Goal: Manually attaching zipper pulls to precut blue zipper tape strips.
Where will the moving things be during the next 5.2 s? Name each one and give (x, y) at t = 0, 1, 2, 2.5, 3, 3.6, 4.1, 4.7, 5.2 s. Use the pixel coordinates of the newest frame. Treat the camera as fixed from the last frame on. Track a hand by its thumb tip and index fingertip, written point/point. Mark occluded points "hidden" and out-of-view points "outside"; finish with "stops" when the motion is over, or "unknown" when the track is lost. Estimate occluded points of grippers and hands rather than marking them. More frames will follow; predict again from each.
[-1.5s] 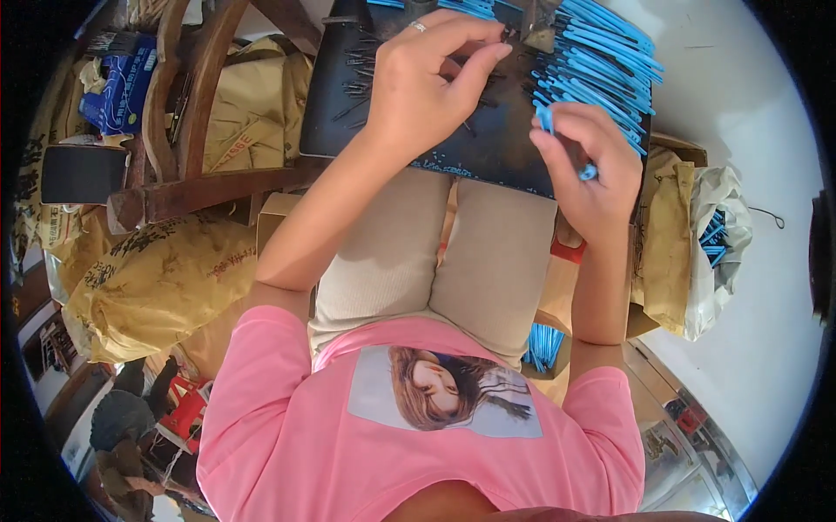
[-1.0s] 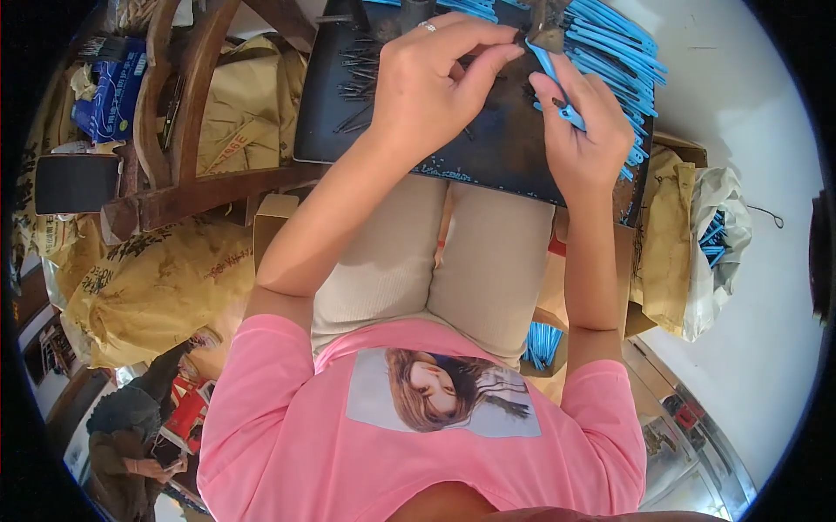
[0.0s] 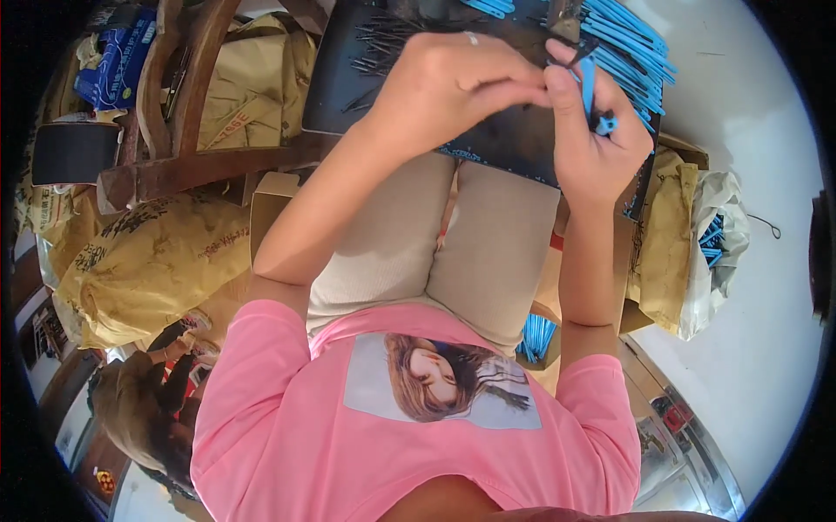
bundle of black cords: (389, 42) (389, 42) (389, 42) (389, 42) (389, 42) (457, 54) (468, 67) (298, 15) (308, 61)
blue plastic strip: (588, 86) (598, 143) (588, 172) (571, 158) hidden hidden hidden hidden hidden
black pull cord: hidden hidden hidden hidden hidden hidden (495, 116) (495, 116) (476, 136)
left hand: (528, 87)/(529, 74) (442, 81)/(458, 65) (464, 100)/(505, 41) (438, 76)/(475, 36) (441, 91)/(477, 30) (423, 73)/(440, 13) (422, 77)/(458, 40) (377, 29)/outside outside
right hand: (546, 71)/(561, 55) (582, 139)/(595, 117) (551, 166)/(573, 147) (551, 150)/(569, 117) (575, 127)/(582, 103) (561, 136)/(574, 113) (530, 133)/(546, 108) (528, 125)/(546, 107) (477, 143)/(482, 125)

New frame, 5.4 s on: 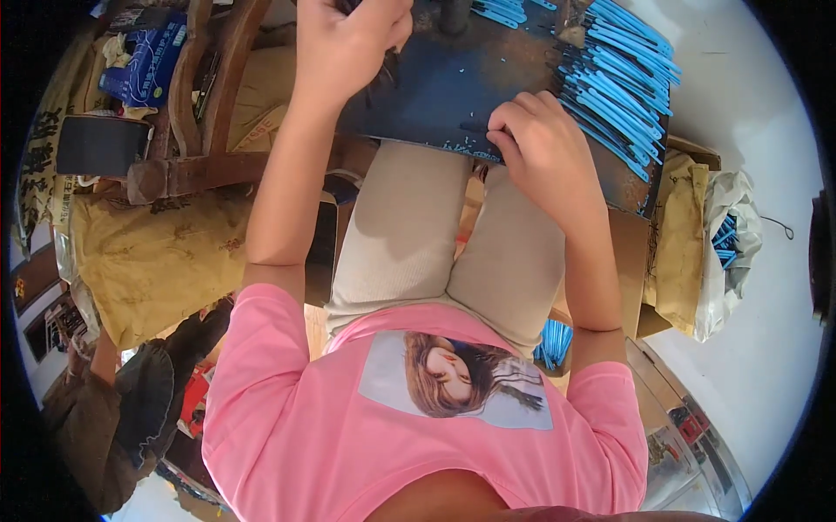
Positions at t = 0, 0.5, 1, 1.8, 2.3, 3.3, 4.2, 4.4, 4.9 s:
bundle of black cords: (366, 39) (343, 53) (316, 55) (362, 3) (460, 5) (522, 46) (512, 55) (499, 57) (413, 63)
black pull cord: (486, 132) (502, 96) (441, 81) hidden hidden hidden hidden hidden (564, 162)
left hand: outside outside outside outside (501, 43)/(484, 0) (536, 104)/(510, 55) (503, 78)/(503, 46) (486, 77)/(491, 47) (459, 65)/(463, 30)
right hand: (501, 136)/(504, 128) (496, 101)/(499, 90) (432, 91)/(439, 68) (441, 91)/(443, 76) (525, 63)/(523, 49) (527, 86)/(523, 69) (527, 68)/(533, 50) (547, 73)/(560, 54) (561, 165)/(557, 145)

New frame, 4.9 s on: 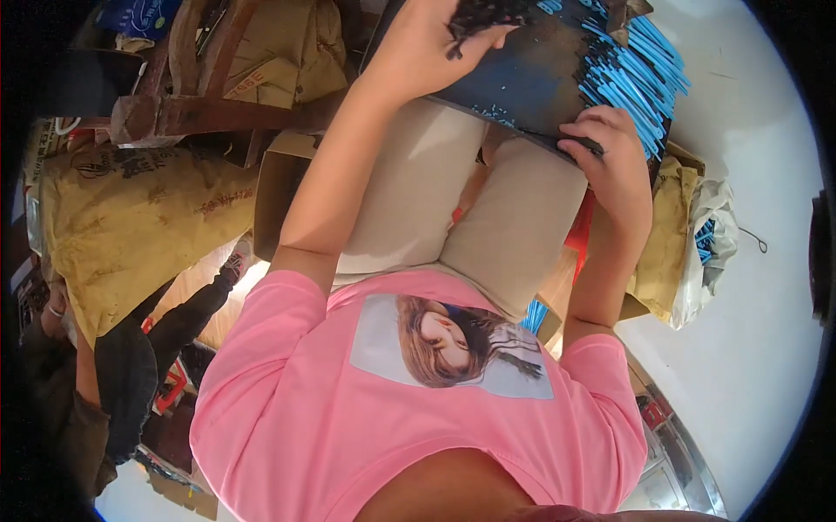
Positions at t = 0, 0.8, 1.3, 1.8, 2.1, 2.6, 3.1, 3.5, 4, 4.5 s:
bundle of black cords: (481, 16) (525, 51) (545, 33) (531, 42) (522, 40) (550, 42) (536, 44) (519, 14) (540, 27) (499, 36)
black pull cord: (575, 144) (574, 90) hidden hidden hidden hidden hidden hidden hidden hidden
left hand: (508, 32)/outside (539, 94)/(537, 48) (533, 66)/(554, 20) (548, 67)/(548, 37) (540, 68)/(540, 29) (541, 64)/(533, 40) (543, 75)/(539, 40) (544, 45)/(527, 12) (524, 35)/(532, 9) (504, 70)/(492, 11)
right hand: (571, 145)/(572, 127) (554, 78)/(554, 62) (535, 22)/outside outside (536, 1)/outside (545, 11)/outside (573, 24)/outside (583, 37)/(580, 6) (574, 34)/(570, 12) (567, 122)/(577, 102)

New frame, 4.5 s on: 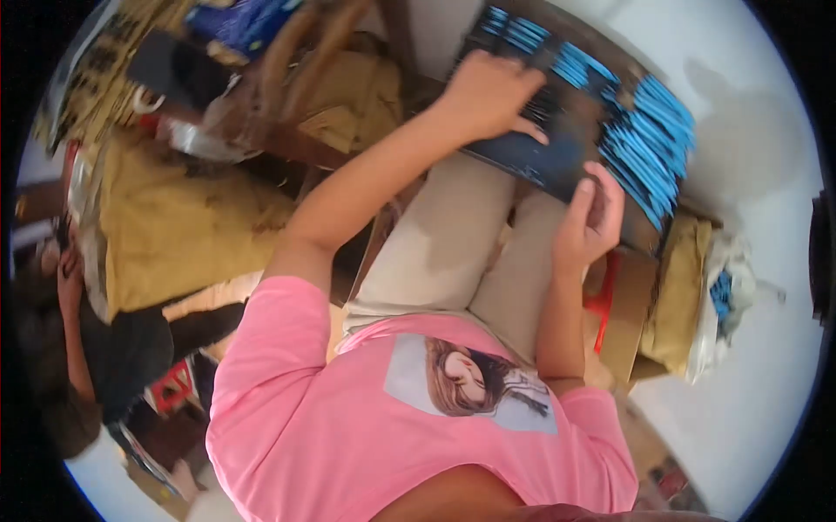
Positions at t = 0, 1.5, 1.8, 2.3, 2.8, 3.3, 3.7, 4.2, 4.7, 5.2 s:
bundle of black cords: (536, 107) (511, 90) stops
left hand: (539, 137)/(531, 84) (496, 64)/(479, 31) (485, 56)/(476, 40) (468, 60)/(463, 49) (470, 66)/(476, 59) (470, 69)/(475, 65) (499, 80)/(504, 75) (499, 76)/(502, 71) (496, 80)/(498, 74) (496, 83)/(502, 74)
right hand: (589, 182)/(597, 164) (524, 372)/(554, 371) (524, 362)/(546, 360) (519, 358)/(538, 356) (528, 359)/(544, 361) (523, 350)/(539, 348) (493, 208)/(500, 196) (476, 206)/(479, 196) (471, 239)/(473, 233) (510, 316)/(511, 314)

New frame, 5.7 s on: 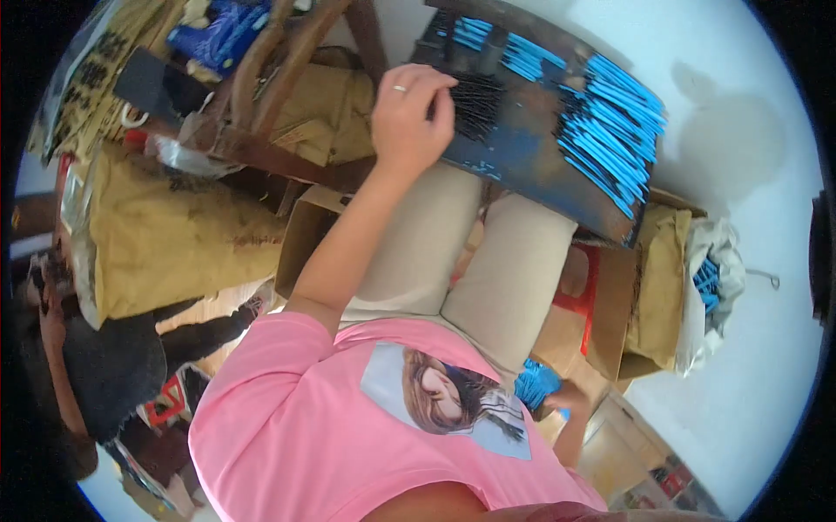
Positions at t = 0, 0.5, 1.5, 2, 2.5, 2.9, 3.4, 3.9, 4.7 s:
bundle of blue plastic strips: (549, 391) (669, 256) (655, 289) (654, 284) (671, 267) (561, 172) (545, 172) stops
pile of blue strips with black pulls: (611, 128) (611, 128) (614, 125) (620, 125) (627, 139) (609, 115) stops
blue plastic strip: hidden hidden hidden hidden hidden hidden hidden (561, 176) (568, 114)
left hand: (439, 90)/(446, 85) (439, 93)/(448, 87) (601, 193)/(653, 161) (610, 157)/(641, 127) (591, 184)/(637, 138) (481, 141)/(506, 107) (454, 124)/(474, 105) (451, 128)/(460, 116) (529, 91)/(526, 83)
right hand: (545, 400)/(551, 397) (656, 220)/(679, 230) (654, 257)/(665, 272) (649, 252)/(661, 267) (657, 222)/(671, 237) (543, 180)/(563, 151) (540, 187)/(549, 151) (550, 178)/(557, 163) (563, 123)/(569, 106)

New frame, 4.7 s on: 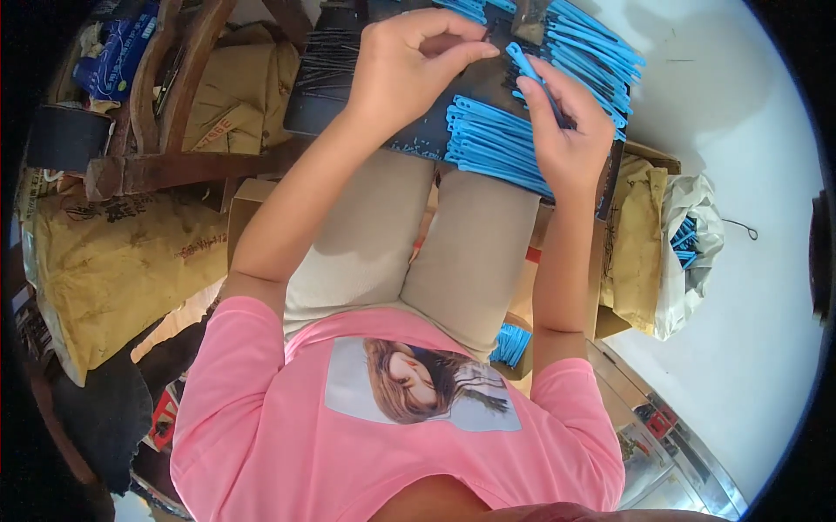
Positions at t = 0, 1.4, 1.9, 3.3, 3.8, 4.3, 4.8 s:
blue plastic strip: (529, 72) (523, 58) (586, 104) (547, 138) (554, 98) (560, 104) (584, 144)
black pull cord: (489, 37) (499, 39) (591, 78) hidden hidden hidden hidden
blue plastic strip: hidden hidden hidden (518, 87) (521, 51) (522, 56) (586, 99)
black pull cord: hidden hidden hidden (469, 10) (499, 35) (497, 40) (586, 83)
left hand: (478, 46)/(473, 36) (494, 51)/(489, 37) (446, 107)/(462, 89) (463, 30)/(468, 17) (486, 40)/(494, 33) (483, 53)/(491, 43) (460, 104)/(472, 91)
right hand: (523, 83)/(530, 62) (519, 69)/(528, 54) (565, 84)/(560, 83) (518, 109)/(520, 82) (517, 67)/(526, 45) (516, 70)/(527, 51) (546, 83)/(550, 79)

